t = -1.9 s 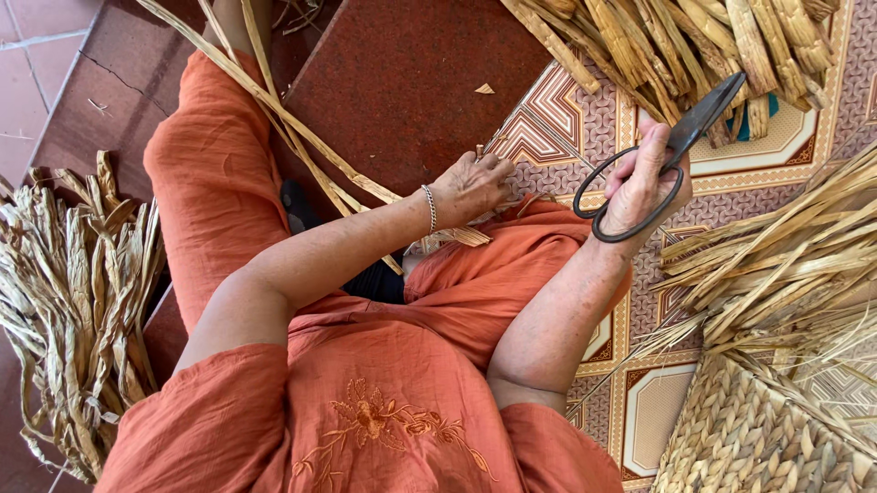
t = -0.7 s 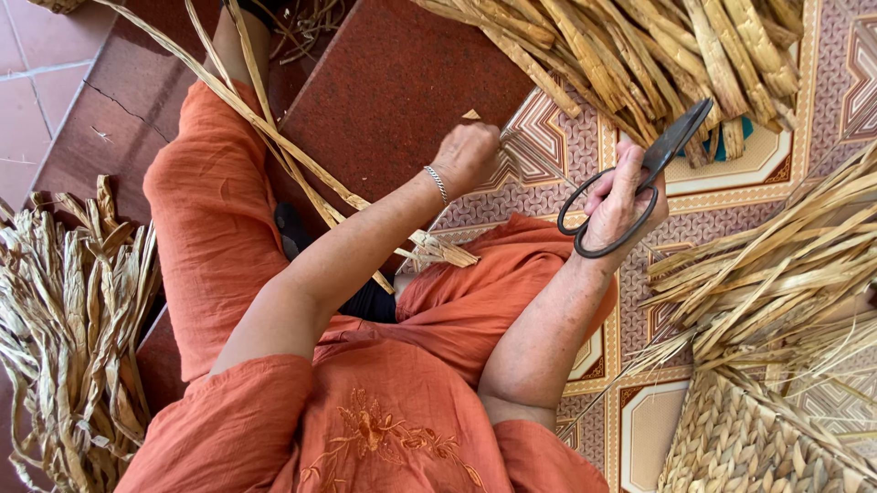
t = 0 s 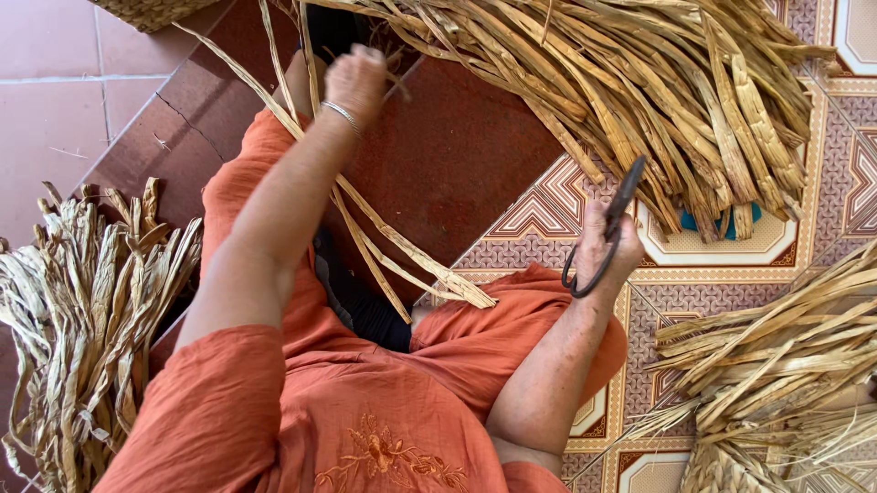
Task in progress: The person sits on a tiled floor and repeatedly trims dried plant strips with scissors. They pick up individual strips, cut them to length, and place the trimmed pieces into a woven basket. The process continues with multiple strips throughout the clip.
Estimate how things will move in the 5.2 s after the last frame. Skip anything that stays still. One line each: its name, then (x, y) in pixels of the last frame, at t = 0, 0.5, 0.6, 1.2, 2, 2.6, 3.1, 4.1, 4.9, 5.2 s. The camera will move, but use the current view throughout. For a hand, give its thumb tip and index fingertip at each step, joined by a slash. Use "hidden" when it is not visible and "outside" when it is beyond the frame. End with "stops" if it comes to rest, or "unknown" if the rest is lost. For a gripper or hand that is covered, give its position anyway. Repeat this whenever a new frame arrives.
black iron scissors: (608, 230) (573, 224) (580, 223) (527, 196) (493, 225) (483, 184) (478, 189) (545, 187) (528, 192) (532, 189)
long thin dried strip: hidden (537, 108) (522, 142) (478, 186) (398, 192) (398, 245) (405, 247) (423, 223) stops
long dried strip with curled tip: hidden hidden hidden hidden hidden hidden hidden hidden (404, 49) (290, 18)
left hand: (372, 84)/(371, 61) (483, 114)/(523, 70) (501, 139)/(513, 110) (450, 185)/(469, 177) (391, 55)/(409, 65) (393, 172)/(408, 179) (399, 177)/(412, 183) (453, 101)/(449, 87) (394, 37)/(398, 42) (375, 73)/(378, 81)
right hand: (594, 202)/(591, 211) (556, 206)/(566, 213) (562, 202)/(568, 210) (512, 190)/(526, 174) (473, 232)/(482, 217) (472, 173)/(459, 166) (463, 180)/(461, 178) (547, 166)/(527, 171) (520, 174)/(509, 178) (524, 170)/(511, 175)

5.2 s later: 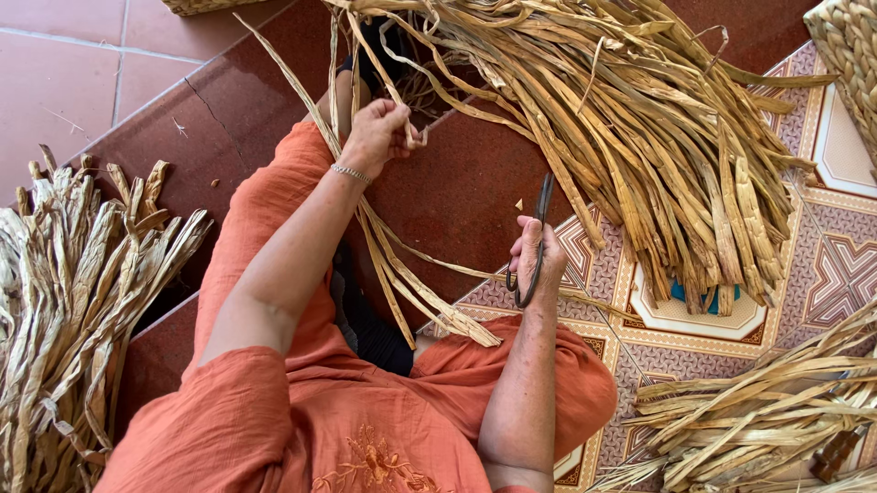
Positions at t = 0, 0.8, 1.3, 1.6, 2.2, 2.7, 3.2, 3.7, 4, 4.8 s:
black iron scissors: (536, 240) (486, 235) (477, 237) (490, 240) (503, 239) (501, 239) (519, 240) (530, 254) (491, 242) (489, 232)
long dried strip with curled tip: (377, 66) (392, 89) (409, 30) (421, 71) (452, 159) (409, 216) (403, 272) stops
shorter dried strip: hidden hidden hidden hidden hidden (405, 89) (357, 90) (394, 135) (384, 179) (382, 226)
left hand: (407, 107)/(409, 114) (461, 177)/(455, 177) (388, 98)/(381, 100) (385, 101)/(385, 75) (441, 157)/(431, 155) (399, 191)/(391, 193) (341, 130)/(333, 100) (382, 147)/(395, 153) (372, 189)/(383, 199) (378, 227)/(388, 240)
right hand: (533, 222)/(517, 222) (484, 218)/(463, 226) (475, 222)/(459, 231) (486, 222)/(471, 229) (493, 219)/(484, 228) (524, 217)/(491, 204) (548, 224)/(518, 207) (561, 231)/(525, 235) (492, 224)/(473, 218) (480, 219)/(477, 198)

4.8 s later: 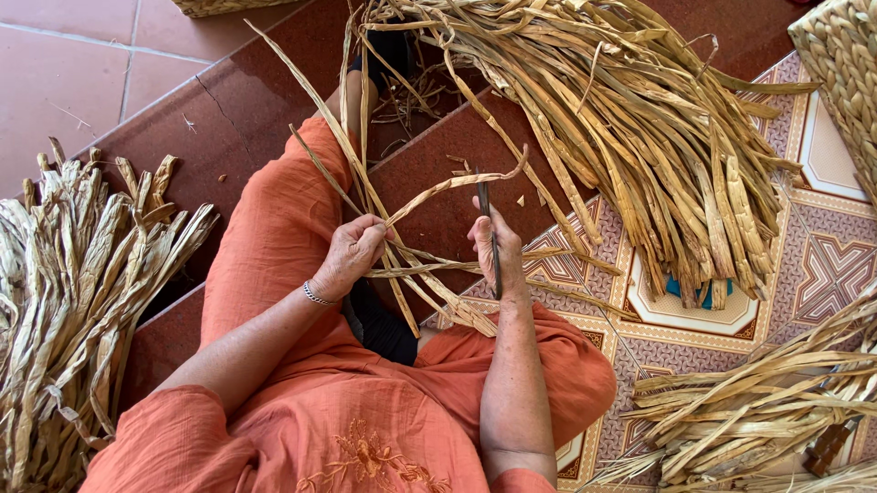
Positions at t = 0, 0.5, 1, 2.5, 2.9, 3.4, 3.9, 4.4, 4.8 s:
black iron scissors: (489, 233) (493, 230) (508, 233) (593, 265) (575, 257) (513, 231) (521, 256) (521, 237) (483, 232)
shorter dried strip: (384, 226) (384, 227) (347, 160) hidden hidden hidden hidden hidden hidden
long golden dried strip: (504, 137) (504, 137) (504, 137) (504, 137) (516, 144) (492, 193) (454, 193) (414, 213) (423, 240)
left hand: (381, 227)/(390, 239) (381, 229)/(391, 240) (355, 185)/(352, 159) (434, 160)/(453, 148) (458, 90)/(439, 72) (466, 163)/(469, 160) (362, 69)/(374, 73) (417, 151)/(425, 137) (448, 190)/(448, 175)
right hand: (481, 219)/(477, 200) (482, 220)/(488, 202) (500, 220)/(494, 216) (608, 245)/(589, 234) (580, 233)/(572, 228) (502, 219)/(523, 197) (515, 266)/(515, 247) (508, 224)/(508, 217) (472, 217)/(469, 206)

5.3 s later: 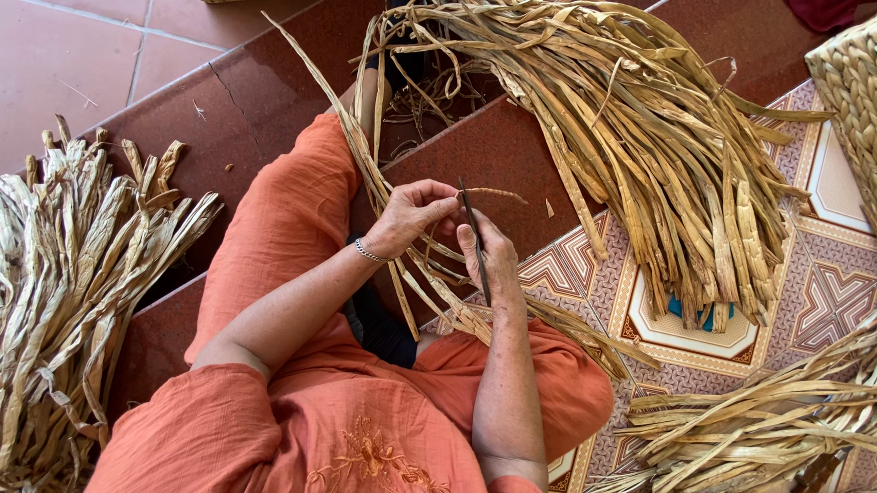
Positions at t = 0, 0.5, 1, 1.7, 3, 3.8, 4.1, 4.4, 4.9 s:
black iron scissors: (474, 238) (472, 239) (495, 235) (610, 271) (653, 334) (657, 319) (632, 294) (643, 300) (628, 296)
long thin dried strip: hidden hidden hidden hidden (408, 271) (390, 261) hidden hidden hidden
long dried strip with curled tip: hidden hidden hidden hidden (403, 246) (377, 233) hidden hidden hidden
long golden dried strip: (430, 246) (425, 247) (425, 223) hidden (391, 242) (374, 220) hidden hidden hidden
wide dried strip: (566, 178) (566, 178) (566, 178) (566, 178) (566, 178) (566, 178) (566, 178) (566, 178) (523, 179)
left hand: (449, 201)/(457, 196) (445, 205)/(447, 201) (404, 154)/(403, 149) unknown
right hand: (464, 226)/(468, 207) (459, 226)/(467, 210) (480, 226)/(488, 220) (598, 251)/(604, 251) (650, 315)/(657, 309) (660, 297)/(657, 294) (626, 271)/(631, 272) (638, 278)/(643, 279) (611, 275)/(623, 273)

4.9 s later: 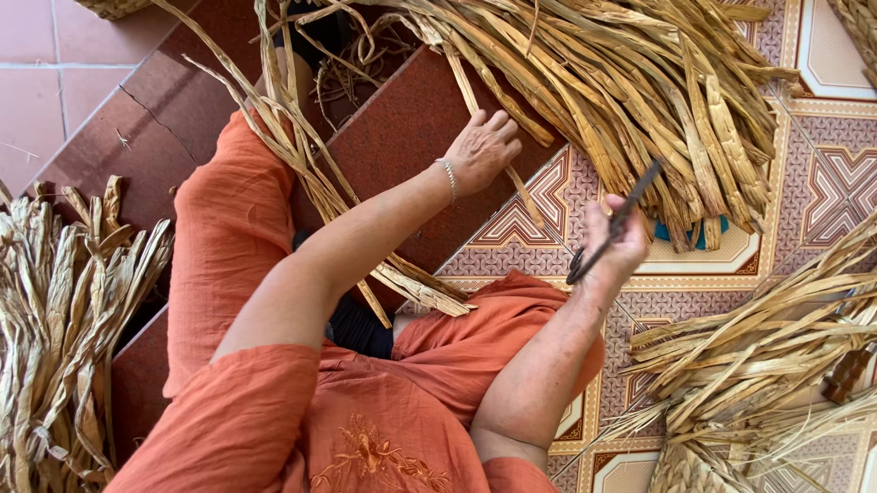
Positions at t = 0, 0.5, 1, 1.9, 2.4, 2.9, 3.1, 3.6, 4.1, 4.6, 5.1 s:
black iron scissors: (615, 222) (561, 198) (527, 190) (479, 201) (475, 208) (467, 206) (473, 202) (500, 202) (523, 213) (541, 194) (469, 247)
wide dried strip: (478, 120) (430, 160) (445, 170) (429, 172) (427, 174) (419, 170) (419, 171) (434, 185) (416, 211) (464, 172) (417, 195)
left hand: (500, 160)/(508, 149) (468, 193)/(459, 188) (495, 192)/(489, 182) (462, 144)/(465, 138) (460, 153)/(460, 157) (456, 163)/(451, 175) (457, 168)/(453, 178) (431, 134)/(429, 125) (400, 98)/(408, 104) (473, 180)/(475, 171) (382, 105)/(398, 113)
right hand: (593, 204)/(606, 198) (536, 188)/(545, 176) (505, 183)/(516, 167) (460, 193)/(476, 167) (454, 199)/(477, 169) (451, 197)/(471, 170) (463, 192)/(468, 181) (461, 206)/(469, 190) (513, 223)/(500, 216) (514, 189)/(531, 177) (442, 250)/(443, 233)

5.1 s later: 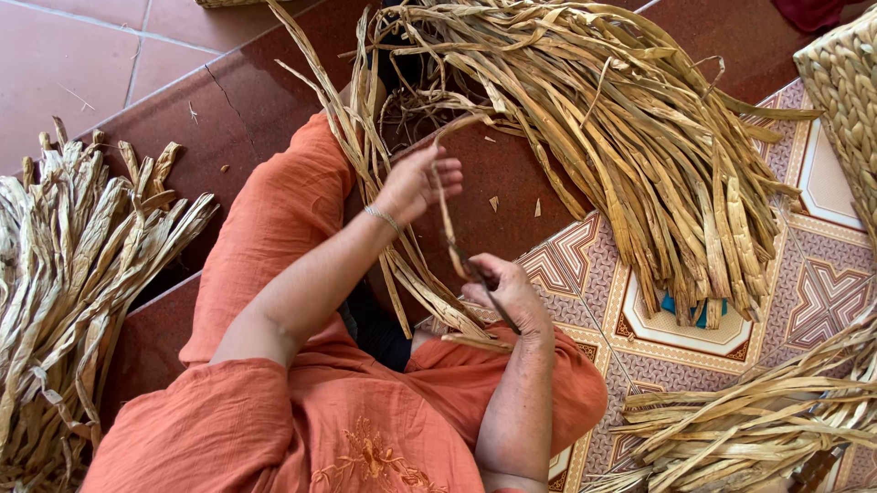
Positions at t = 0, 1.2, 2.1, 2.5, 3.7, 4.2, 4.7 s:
black iron scissors: (486, 290) (495, 246) (516, 254) (500, 256) (577, 259) (560, 252) (526, 283)
wide dried strip: (448, 233) (434, 263) (409, 208) (421, 204) (434, 272) stops
twisted dried strip: (543, 162) (543, 162) (543, 162) (543, 162) (520, 181) (504, 188) (476, 199)
left hand: (436, 147)/(448, 157) (449, 179)/(441, 188) (310, 31)/(304, 24) unknown
right hand: (462, 288)/(464, 273) (489, 245)/(485, 218) (498, 253)/(517, 243) (487, 262)/(499, 244) (559, 251)/(586, 235) (535, 252)/(547, 238) (507, 301)/(506, 277)

